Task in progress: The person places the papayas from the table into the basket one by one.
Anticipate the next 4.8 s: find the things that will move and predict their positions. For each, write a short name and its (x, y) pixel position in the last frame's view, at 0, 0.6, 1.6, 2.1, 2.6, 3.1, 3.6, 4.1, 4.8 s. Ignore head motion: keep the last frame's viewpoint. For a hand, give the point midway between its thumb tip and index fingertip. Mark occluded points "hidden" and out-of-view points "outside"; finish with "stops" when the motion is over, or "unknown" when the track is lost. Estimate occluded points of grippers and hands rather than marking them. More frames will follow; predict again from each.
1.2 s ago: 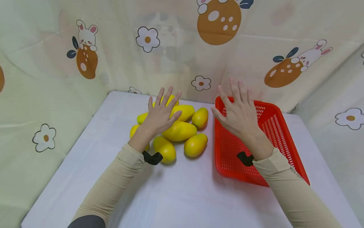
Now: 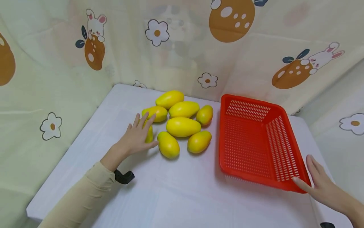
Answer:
red plastic basket: (259, 143) (259, 143) (252, 143) (250, 141) (248, 140) (246, 139) (245, 136) stops
small yellow papaya: (146, 132) (143, 130) (138, 127) (136, 119) (156, 110) (180, 113) (197, 119) (215, 128) (228, 142)
left hand: (164, 128) (157, 132) (150, 129) (149, 121) (166, 111) (188, 113) (207, 118) (224, 131) (239, 144)
right hand: (301, 163) (299, 170) (287, 169) unknown

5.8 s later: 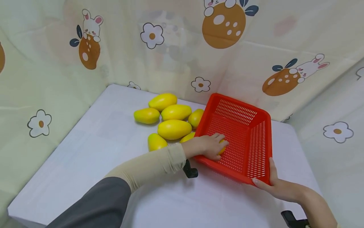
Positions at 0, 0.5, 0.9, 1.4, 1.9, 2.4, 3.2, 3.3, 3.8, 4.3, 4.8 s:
yellow papaya with green tip: (147, 115) (147, 115) (147, 115) (147, 115) (147, 115) (147, 114) (146, 112) (147, 112) (148, 112) (151, 109) (166, 107)
left hand: (229, 150) (232, 153) (234, 144) (200, 110) (168, 107) (163, 114) (157, 114) (157, 114) (154, 114) (157, 110) (172, 108)

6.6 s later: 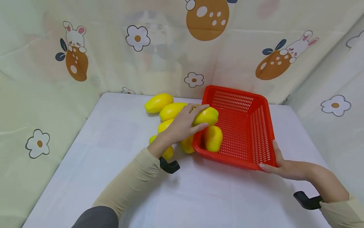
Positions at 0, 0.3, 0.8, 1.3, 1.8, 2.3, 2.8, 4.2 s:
yellow papaya with green tip: (205, 117) (212, 124) (217, 135) (223, 140) (218, 145) (223, 144) stops
left hand: (214, 115) (222, 124) (229, 136) (234, 142) (229, 144) (232, 144) (235, 142) (183, 104)

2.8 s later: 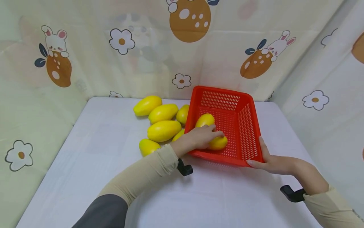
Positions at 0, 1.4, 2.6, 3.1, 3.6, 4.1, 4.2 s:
left hand: (223, 141) (171, 106) (157, 111) (157, 108) (159, 105) stops

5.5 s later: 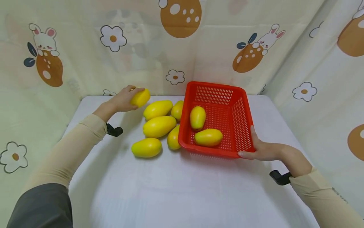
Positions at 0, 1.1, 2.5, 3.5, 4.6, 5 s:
long yellow papaya: (138, 98) (146, 95) (179, 107) (192, 123) (196, 135) (197, 136)
left hand: (149, 99) (157, 97) (187, 112) (199, 125) (206, 137) (206, 138)

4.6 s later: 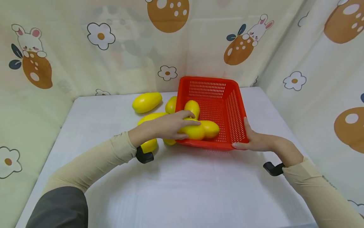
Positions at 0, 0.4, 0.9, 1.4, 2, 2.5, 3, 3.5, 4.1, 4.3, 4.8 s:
long yellow papaya: (189, 130) (191, 131) (194, 128) (202, 130) stops
plump yellow papaya: (145, 144) (145, 144) (145, 144) (145, 144) (145, 144) (145, 144) (145, 144) (145, 144) (127, 150) (128, 152) (128, 148)
left hand: (200, 131) (199, 132) (204, 132) (202, 135) (202, 128) (171, 122) (164, 126) (152, 128) (145, 147) (144, 147) (141, 144)

